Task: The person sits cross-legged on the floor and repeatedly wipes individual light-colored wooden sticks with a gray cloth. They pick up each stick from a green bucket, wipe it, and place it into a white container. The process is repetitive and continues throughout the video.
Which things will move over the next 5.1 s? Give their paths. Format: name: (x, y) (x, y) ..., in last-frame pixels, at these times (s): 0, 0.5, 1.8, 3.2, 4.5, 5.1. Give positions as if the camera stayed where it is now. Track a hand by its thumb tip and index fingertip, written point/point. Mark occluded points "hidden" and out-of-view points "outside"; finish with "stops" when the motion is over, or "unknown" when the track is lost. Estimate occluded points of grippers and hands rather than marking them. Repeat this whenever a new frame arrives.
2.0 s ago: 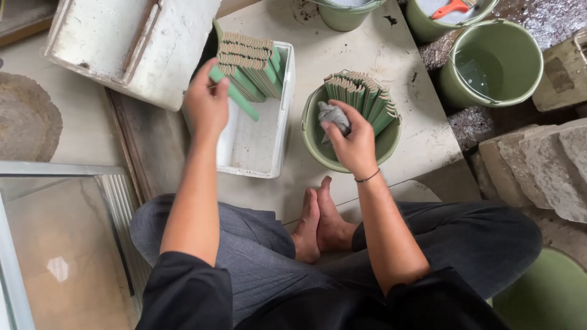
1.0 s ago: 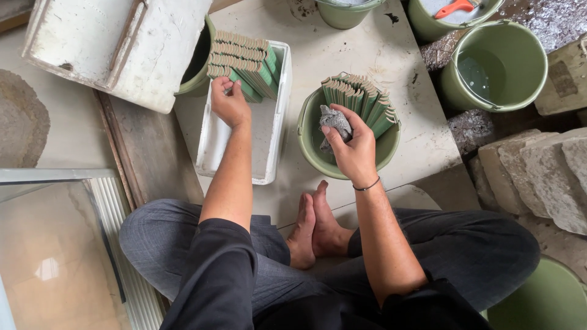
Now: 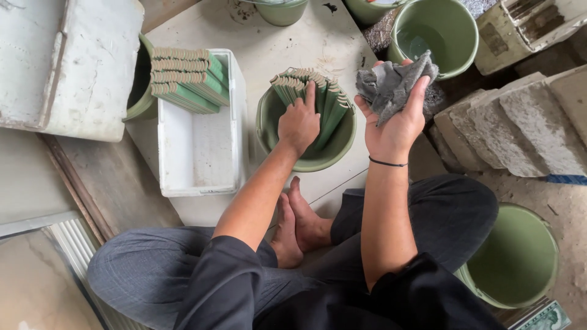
gray cloth: (393, 85) (372, 89) (313, 110) (275, 129) (283, 132) (293, 121)
green and tan stick: hidden (310, 114) (305, 150) (276, 109) (230, 122) (282, 147)
left hand: (318, 115)/(310, 84) (312, 119)/(311, 107) (300, 178)/(294, 183) (272, 147)/(266, 159) (256, 143)/(253, 125) (291, 155)/(285, 141)
right hand: (430, 79)/(404, 64) (402, 76)/(382, 69) (317, 101)/(327, 83) (276, 129)/(279, 107) (282, 127)/(277, 123) (300, 112)/(292, 112)

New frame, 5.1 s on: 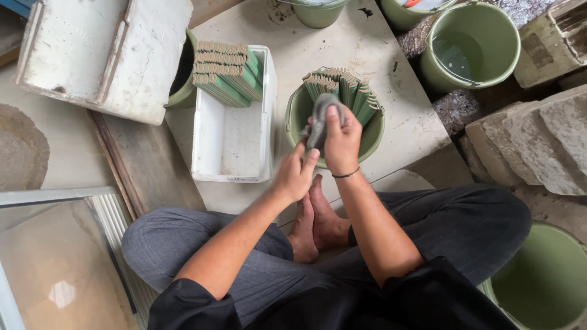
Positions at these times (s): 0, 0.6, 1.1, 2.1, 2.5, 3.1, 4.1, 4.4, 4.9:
gray cloth: (323, 116) (353, 103) (347, 104) (412, 93) (416, 94) (343, 103) (368, 94) (366, 92) (321, 111)
green and tan stick: (310, 139) (224, 94) (233, 92) hidden hidden hidden hidden hidden hidden
green and tan stick: hidden hidden hidden hidden (337, 114) (324, 116) (338, 139) (336, 135) (315, 112)
left hand: (318, 147)/(313, 135) (226, 99)/(227, 100) (238, 99)/(232, 101) (342, 104)/(341, 79) (340, 116)/(336, 108) (327, 155)/(329, 156) (333, 171)/(327, 191) (331, 163)/(326, 186) (305, 141)/(301, 152)
right hand: (331, 108)/(323, 107) (375, 89)/(362, 92) (368, 91)/(356, 93) (443, 82)/(427, 81) (447, 84)/(429, 82) (361, 97)/(339, 98) (364, 91)/(370, 77) (360, 91)/(353, 86) (305, 113)/(302, 110)

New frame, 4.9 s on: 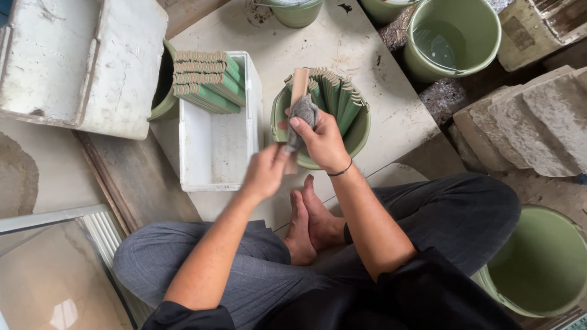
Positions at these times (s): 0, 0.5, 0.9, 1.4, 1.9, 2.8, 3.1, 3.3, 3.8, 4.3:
gray cloth: (302, 116) (256, 164) (294, 121) (332, 103) (327, 105) (426, 82) (430, 84) (422, 83) (321, 114) (326, 110)
green and tan stick: (296, 117) (209, 140) (242, 120) (196, 111) (215, 99) hidden hidden hidden hidden hidden
green and tan stick: hidden hidden hidden hidden hidden hidden hidden (345, 124) (303, 113) (315, 126)
left hand: (290, 147)/(288, 158) (169, 116)/(193, 112) (225, 127)/(240, 136) (202, 109)/(196, 109) (219, 100)/(207, 102) (335, 120)/(337, 106) (341, 128)/(359, 106) (343, 139)/(344, 135) (313, 163)/(312, 166) (331, 184)/(304, 138)
right hand: (286, 120)/(283, 116) (247, 181)/(256, 181) (286, 124)/(284, 131) (325, 100)/(317, 97) (319, 102)/(313, 96) (448, 77)/(436, 58) (451, 78)/(437, 63) (441, 77)/(427, 61) (329, 103)/(312, 111) (316, 108)/(321, 89)

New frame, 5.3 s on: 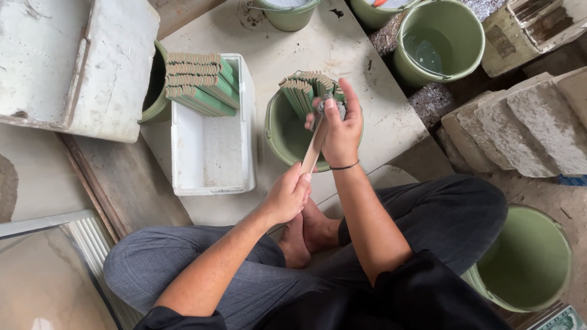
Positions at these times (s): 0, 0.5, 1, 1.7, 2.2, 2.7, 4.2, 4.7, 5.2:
gray cloth: (327, 101) (337, 108) (334, 109) (256, 167) (250, 170) (300, 120) (396, 85) (418, 91) (383, 95)
green and tan stick: (316, 145) (320, 148) (307, 126) (247, 167) (202, 141) (213, 110) hidden hidden hidden
left hand: (306, 173)/(315, 176) (306, 176)/(314, 186) (296, 163)/(309, 159) (213, 126)/(237, 136) (193, 123)/(170, 112) (223, 108)/(210, 104) (208, 101)/(203, 107) (344, 133)/(350, 104) (312, 144)/(311, 139)
right hand: (329, 101)/(343, 82) (336, 97)/(334, 83) (351, 93)/(348, 73) (252, 180)/(248, 126) (247, 181)/(237, 146) (294, 124)/(294, 101) (389, 82)/(421, 70) (451, 88)/(412, 69) (394, 83)/(389, 81)

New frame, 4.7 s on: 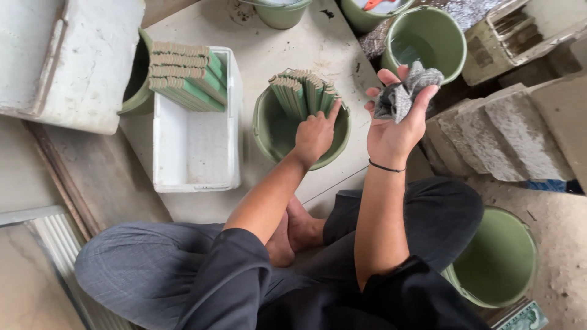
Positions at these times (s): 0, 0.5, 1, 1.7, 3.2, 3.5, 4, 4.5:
gray cloth: (405, 92) (371, 94) (313, 101) (328, 104) (238, 167) (238, 160) (278, 125) (297, 108)
green and tan stick: hidden (301, 138) (302, 122) (309, 143) (199, 135) (195, 130) (191, 105) (220, 119)
left hand: (331, 131)/(337, 103) (299, 140)/(299, 136) (301, 174)/(299, 176) (299, 172)/(295, 179) (168, 112)/(193, 115) (185, 114)/(162, 104) (189, 98)/(182, 89) (215, 101)/(209, 77)
right hand: (435, 90)/(400, 70) (381, 83)/(377, 81) (336, 99)/(319, 74) (323, 100)/(331, 81) (232, 174)/(226, 157) (236, 168)/(228, 146) (277, 132)/(274, 112) (301, 112)/(305, 80)

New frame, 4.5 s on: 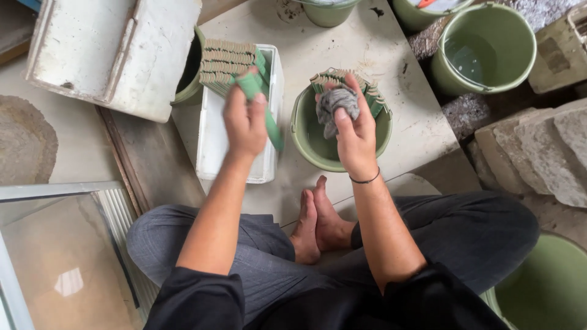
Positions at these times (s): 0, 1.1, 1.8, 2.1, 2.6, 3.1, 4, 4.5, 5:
gray cloth: (337, 105) (273, 155) (323, 115) (320, 116) (321, 112) (435, 94) (388, 105) (343, 109) (373, 106)
green and tan stick: (261, 112) (239, 110) (243, 95) (246, 94) (250, 93) hidden hidden hidden hidden
green and tan stick: hidden hidden hidden hidden hidden hidden (332, 119) (341, 113) (345, 146)
left hand: (258, 95)/(254, 72) (220, 94)/(236, 74) (241, 95)/(227, 86) (246, 91)/(237, 93) (245, 88)/(234, 92) (309, 91)/(311, 88) (322, 112)/(325, 103) (335, 170)/(325, 149) (333, 173)/(325, 191)
right hand: (341, 109)/(348, 77) (278, 165)/(268, 128) (324, 128)/(325, 101) (321, 127)/(321, 101) (321, 122)/(323, 94) (464, 93)/(471, 75) (402, 91)/(397, 80) (345, 106)/(359, 83) (376, 97)/(380, 88)

